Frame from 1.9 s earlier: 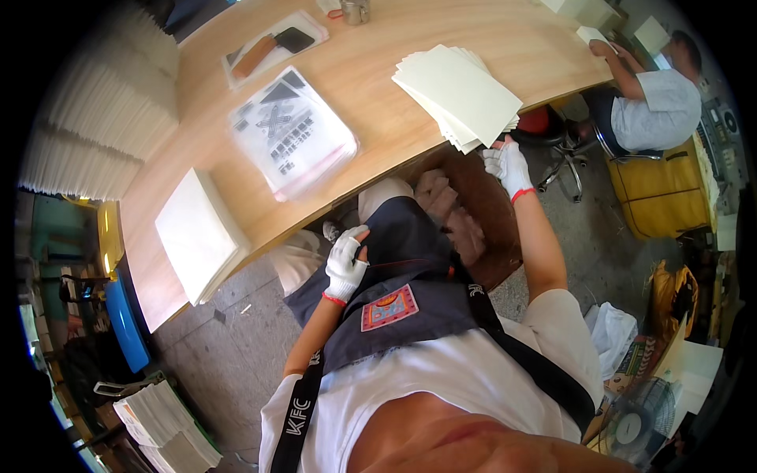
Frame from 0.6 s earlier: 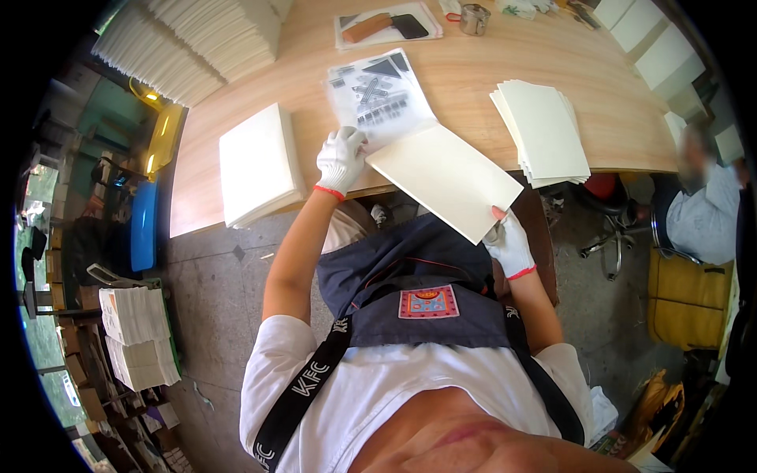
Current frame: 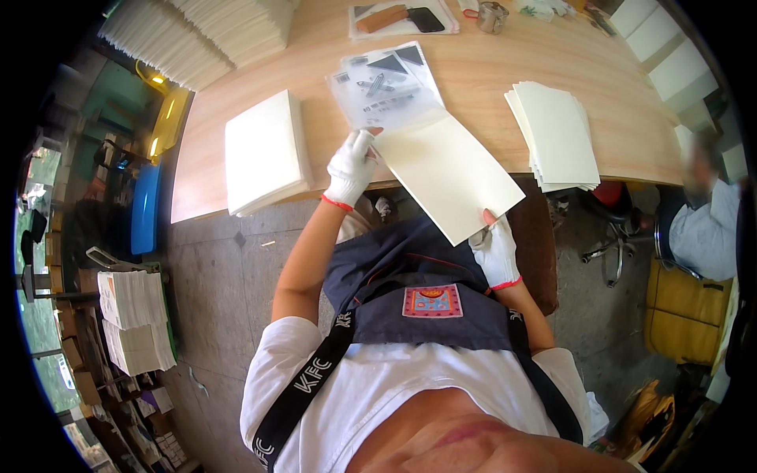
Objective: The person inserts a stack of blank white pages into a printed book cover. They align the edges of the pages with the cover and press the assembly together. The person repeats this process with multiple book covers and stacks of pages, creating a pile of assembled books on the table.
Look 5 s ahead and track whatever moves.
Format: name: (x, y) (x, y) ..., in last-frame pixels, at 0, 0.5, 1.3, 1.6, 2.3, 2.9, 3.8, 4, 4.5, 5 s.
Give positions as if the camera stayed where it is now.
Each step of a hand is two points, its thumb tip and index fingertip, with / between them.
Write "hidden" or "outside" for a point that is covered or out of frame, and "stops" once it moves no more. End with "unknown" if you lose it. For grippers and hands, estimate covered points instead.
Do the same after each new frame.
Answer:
bundle of blank white pages: (447, 175) (437, 189) (406, 164) (402, 173) (396, 142) (388, 137) (388, 142) (385, 143) (381, 150) (365, 143)
printed clear plastic cover: (386, 95) (384, 128) (387, 129) (374, 130) (396, 145) (388, 143) (389, 149) (386, 149) (381, 150) (365, 143)
left hand: (367, 154)/(380, 135) (416, 182)/(422, 165) (419, 200)/(417, 183) (422, 212)/(415, 191) (414, 214)/(417, 208) (377, 212)/(380, 215) (355, 218)/(358, 218) (353, 210)/(354, 201) (350, 202)/(345, 212) (324, 179)/(325, 181)
right hand: (487, 211)/(483, 198) (482, 229)/(474, 219) (427, 207)/(420, 203) (426, 219)/(424, 212) (429, 197)/(419, 188) (396, 190)/(384, 171) (535, 224)/(535, 227) (498, 240)/(500, 229) (435, 183)/(443, 182) (421, 183)/(421, 195)

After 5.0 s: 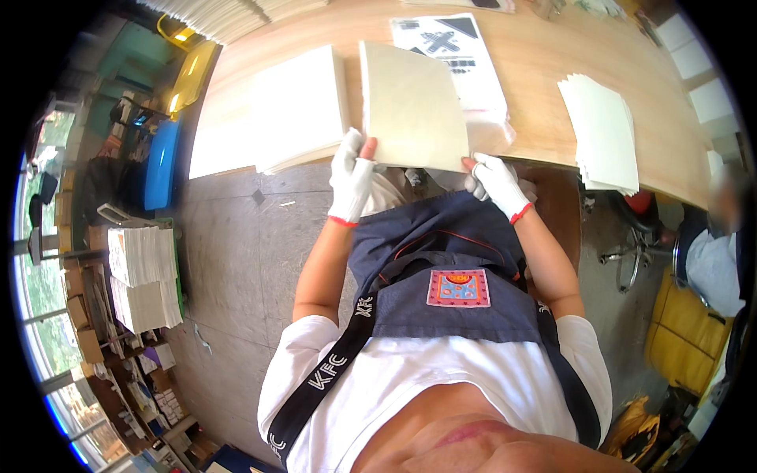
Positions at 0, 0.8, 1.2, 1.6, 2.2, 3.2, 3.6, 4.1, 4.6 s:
bundle of blank white pages: (413, 109) (298, 106) stops
printed clear plastic cover: (413, 109) (298, 106) stops
bundle of blank white pages: (603, 130) (603, 130) (606, 138) (608, 136) (529, 160) (490, 155) (482, 161) (454, 105) (455, 105)
printed clear plastic cover: (452, 59) (452, 59) (457, 71) (455, 64) (448, 60) (440, 75) (449, 94) (457, 111) (456, 112)
left hand: (367, 142)/(367, 144) (370, 170)/(358, 141) (448, 112)/(444, 88) (448, 120)/(447, 103) (421, 120)/(428, 105) (441, 126)/(417, 105) (483, 195)/(488, 176) (451, 182)/(452, 177) (423, 176)/(427, 183)
right hand: (466, 159)/(464, 171) (491, 162)/(485, 172) (594, 187)/(585, 184) (623, 183)/(613, 181) (589, 193)/(575, 177) (520, 206)/(512, 195) (502, 215)/(496, 204) (475, 170)/(464, 164) (437, 183)/(441, 179)

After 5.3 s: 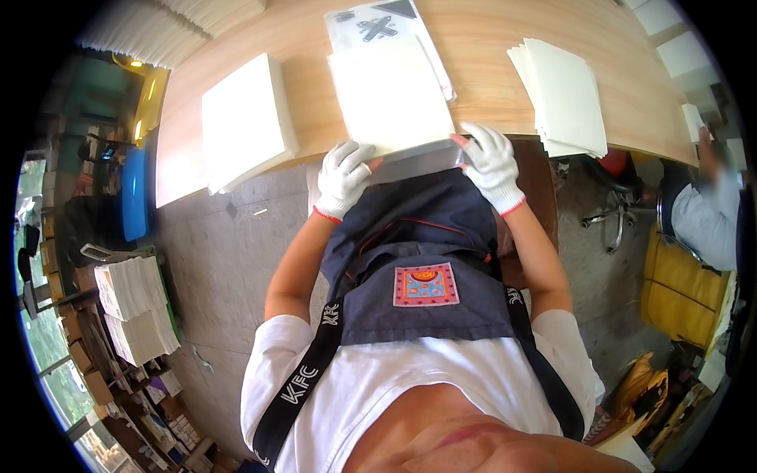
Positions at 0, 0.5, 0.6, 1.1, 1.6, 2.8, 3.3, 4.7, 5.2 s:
bundle of blank white pages: (390, 95) (382, 111) (382, 111) (229, 110) (241, 121) stops
printed clear plastic cover: (393, 102) (382, 111) (382, 111) (229, 110) (241, 121) stops
bundle of blank white pages: (565, 95) (565, 95) (565, 95) (565, 95) (565, 95) (486, 122) (452, 129) (421, 146) (391, 90)
printed clear plastic cover: (381, 28) (381, 28) (381, 28) (381, 28) (381, 28) (380, 46) (385, 46) (389, 89) (392, 97)
left hand: (372, 168)/(369, 166) (346, 161)/(343, 166) (350, 159)/(349, 158) (201, 177)/(200, 161) (248, 211)/(245, 200) (353, 94)/(360, 82) (355, 85)/(368, 77) (410, 161)/(425, 154) (396, 165)/(401, 162)
right hand: (465, 157)/(469, 145) (457, 134)/(466, 144) (460, 138)/(461, 152) (292, 135)/(299, 141) (491, 131)/(484, 132) (554, 159)/(542, 142) (493, 181)/(488, 166) (444, 201)/(438, 191) (417, 152)/(405, 147)

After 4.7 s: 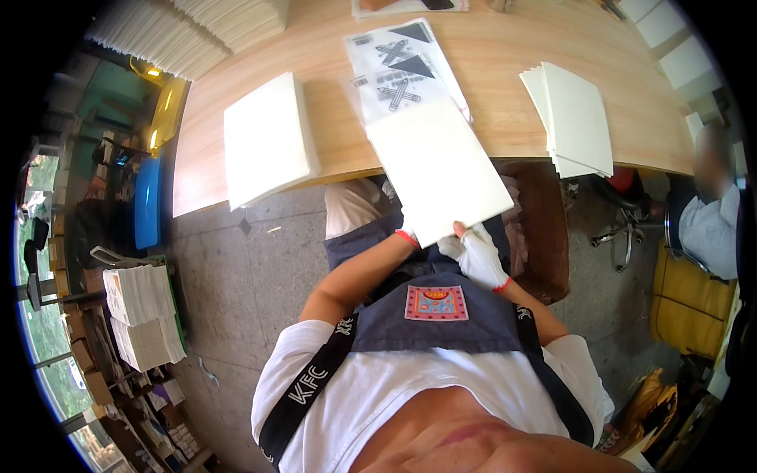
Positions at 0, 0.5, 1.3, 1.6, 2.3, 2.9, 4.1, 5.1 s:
bundle of blank white pages: (438, 168) (409, 113) (406, 120) (404, 117) (397, 130) (268, 122) (266, 136) (266, 136)
printed clear plastic cover: (406, 112) (410, 120) (408, 126) (406, 124) (397, 130) (268, 122) (266, 136) (266, 136)
bundle of blank white pages: (577, 117) (577, 117) (577, 117) (577, 117) (577, 117) (577, 117) (587, 118) (471, 152)
printed clear plastic cover: (396, 51) (396, 51) (396, 51) (396, 51) (396, 51) (396, 51) (412, 75) (406, 70)
left hand: (425, 183)/(440, 176) (414, 186)/(418, 184) (377, 195)/(379, 198) (375, 184)/(380, 176) (361, 176)/(356, 184) (229, 183)/(230, 166) (395, 128)/(395, 116) (376, 108)/(389, 104)
right hand: (459, 222)/(454, 212) (434, 174)/(422, 169) (539, 208)/(535, 208) (505, 207)/(511, 200) (469, 155)/(476, 163) (336, 145)/(337, 151) (599, 154)/(592, 149) (500, 201)/(494, 193)

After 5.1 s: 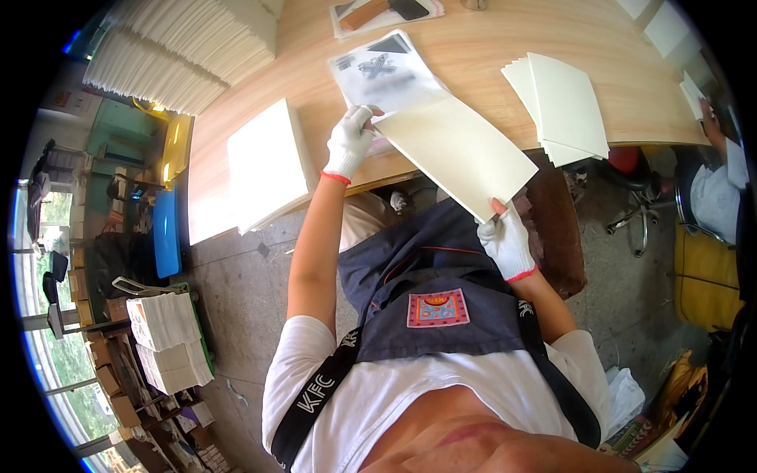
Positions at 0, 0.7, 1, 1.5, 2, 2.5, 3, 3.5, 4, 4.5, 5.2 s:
bundle of blank white pages: (458, 154) (441, 180) (425, 177) (416, 162) (389, 128) (388, 129) (388, 136) (384, 145) (379, 148) (263, 163) (278, 161)
printed clear plastic cover: (388, 83) (388, 109) (384, 118) (388, 120) (390, 135) (389, 136) (388, 142) (383, 145) (377, 148) (262, 164) (277, 161)
left hand: (365, 124)/(377, 118) (430, 165)/(428, 152) (428, 177)/(423, 164) (440, 205)/(438, 191) (410, 198)/(415, 199) (380, 203)/(387, 205) (364, 212)/(362, 202) (369, 208)/(361, 211) (357, 191)/(352, 185) (243, 221)/(237, 202) (247, 158)/(257, 165)
right hand: (496, 199)/(491, 192) (467, 234)/(461, 225) (458, 228)/(452, 222) (450, 211)/(447, 198) (426, 176)/(421, 190) (393, 210)/(393, 201) (536, 244)/(536, 239) (445, 173)/(451, 170) (447, 172)/(446, 178) (303, 181)/(319, 184) (286, 131)/(301, 129)

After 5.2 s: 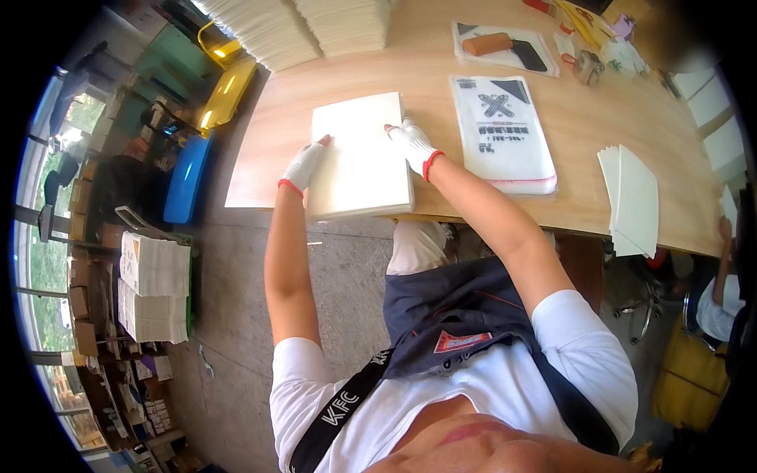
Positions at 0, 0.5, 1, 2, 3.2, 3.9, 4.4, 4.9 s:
bundle of blank white pages: (639, 199) (639, 199) (634, 202) (553, 228) (542, 237) (525, 245) (514, 201) (510, 172)
printed clear plastic cover: (503, 132) (503, 132) (503, 132) (500, 120) (496, 143) (499, 162) (503, 164) (510, 179)
left hand: (327, 137)/(331, 148) (291, 172)/(277, 151) (462, 232)/(472, 216) (473, 164)/(482, 151) (519, 205)/(521, 190) (489, 219)/(513, 215) (490, 229)/(490, 220) (491, 237)/(491, 235)
right hand: (383, 127)/(394, 131) (533, 201)/(525, 190) (646, 254)/(639, 258) (615, 240)/(602, 224) (584, 272)/(576, 260) (562, 284)/(554, 276) (536, 256)/(526, 249) (529, 244)/(516, 235)

